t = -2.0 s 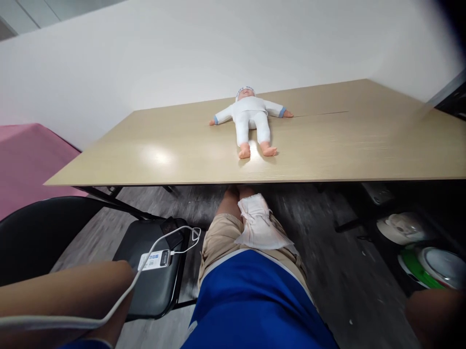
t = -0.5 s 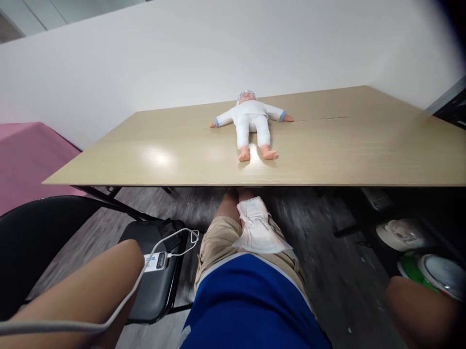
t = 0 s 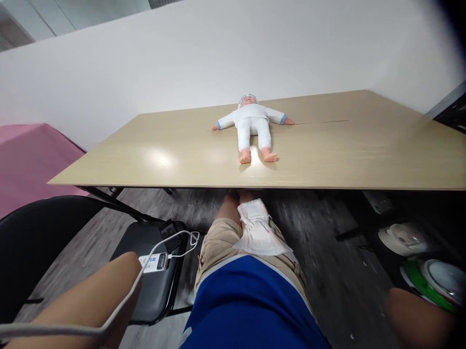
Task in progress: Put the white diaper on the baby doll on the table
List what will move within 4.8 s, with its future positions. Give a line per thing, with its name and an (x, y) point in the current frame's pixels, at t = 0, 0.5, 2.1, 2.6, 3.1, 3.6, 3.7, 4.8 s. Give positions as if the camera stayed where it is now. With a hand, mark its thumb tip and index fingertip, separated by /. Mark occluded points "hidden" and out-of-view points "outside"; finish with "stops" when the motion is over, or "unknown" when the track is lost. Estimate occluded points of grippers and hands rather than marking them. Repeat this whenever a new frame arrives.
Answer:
white diaper: (259, 231) (259, 231) (276, 257) (266, 227) (265, 228) (267, 226) (269, 224) (253, 191)

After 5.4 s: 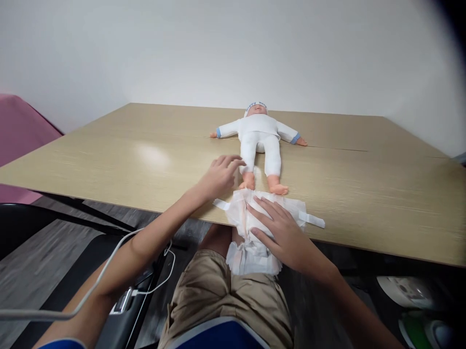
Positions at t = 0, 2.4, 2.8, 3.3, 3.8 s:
white diaper: (255, 230) (254, 161) (257, 163) stops
baby doll in white outfit: (259, 134) (255, 118) (257, 128) (257, 129) (259, 140)
left hand: (229, 176)/(243, 167) (277, 145)/(283, 129) (242, 164)/(250, 156) (224, 165)/(244, 166) (242, 167)/(244, 166)
right hand: (252, 229)/(245, 207) (269, 147)/(284, 126) (283, 160)/(270, 159) (288, 170)/(270, 168) (283, 167)/(274, 164)

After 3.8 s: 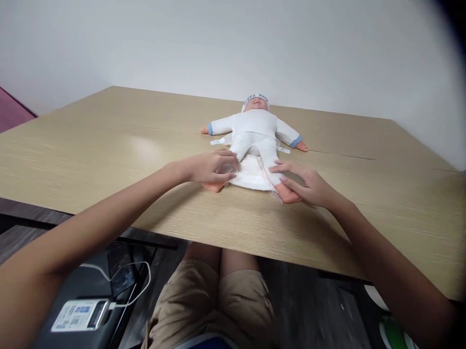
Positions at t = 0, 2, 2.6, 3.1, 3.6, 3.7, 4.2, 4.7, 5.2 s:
white diaper: (252, 174) (256, 148) (256, 152) (257, 154) (256, 153) (256, 152) (258, 156) (258, 160) (255, 160)
left hand: (235, 177)/(238, 173) (249, 123)/(251, 135) (248, 128)/(250, 140) (249, 129)/(249, 139) (248, 128)/(236, 139) (246, 128)/(235, 138) (262, 125)/(266, 128) (283, 151)/(279, 145) (279, 154)/(276, 142)
right hand: (282, 179)/(272, 173) (271, 132)/(266, 133) (273, 137)/(269, 137) (273, 137)/(269, 139) (286, 153)/(289, 157) (289, 162)/(293, 164) (289, 165)/(298, 166) (290, 165)/(297, 171) (296, 147)/(303, 161)

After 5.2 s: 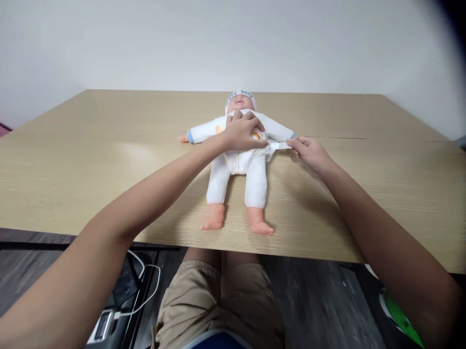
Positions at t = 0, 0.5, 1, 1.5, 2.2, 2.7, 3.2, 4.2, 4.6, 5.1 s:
white diaper: (242, 155) (241, 156) (241, 152) (239, 149) (234, 155) (239, 155) (237, 152) (235, 149) (237, 157) (242, 154)
left hand: (266, 146)/(262, 134) (262, 146)/(261, 127) (242, 132)/(244, 113) (210, 152)/(204, 149) (204, 131)/(194, 142) (232, 125)/(225, 134) (226, 126)/(223, 129) (228, 121)/(219, 123) (240, 140)/(228, 149) (241, 175)/(227, 172)
right hand: (282, 137)/(292, 150) (251, 126)/(262, 135) (259, 141)/(248, 132) (254, 138)/(248, 130) (223, 140)/(235, 135) (223, 138)/(235, 138) (229, 127)/(240, 135) (239, 126)/(238, 117) (244, 148)/(244, 138) (252, 177)/(254, 175)

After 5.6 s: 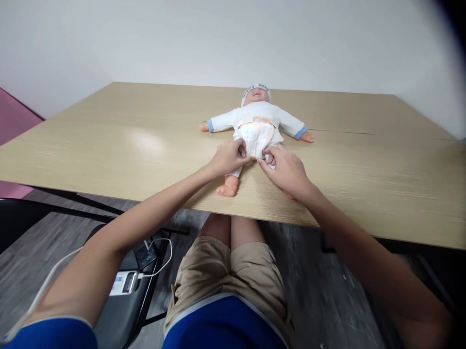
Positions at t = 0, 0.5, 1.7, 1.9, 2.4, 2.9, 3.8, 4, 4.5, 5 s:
white diaper: (257, 137) (257, 137) (256, 139) (256, 141) (257, 141) (258, 140) (257, 139) (258, 139) (259, 143) (270, 150)
left hand: (255, 159)/(244, 152) (251, 156)/(246, 155) (250, 156)/(241, 143) (250, 155)/(237, 141) (253, 153)/(247, 152) (250, 146)/(245, 147) (250, 145)/(244, 146) (245, 146)/(241, 143) (233, 130)/(225, 117) (234, 128)/(220, 127)
right hand: (260, 161)/(262, 157) (259, 163)/(260, 156) (263, 158)/(265, 158) (265, 155)/(267, 155) (262, 162)/(262, 157) (264, 150)/(276, 147) (267, 149)/(272, 151) (269, 148)/(273, 149) (280, 130)/(287, 116) (281, 133)/(284, 129)

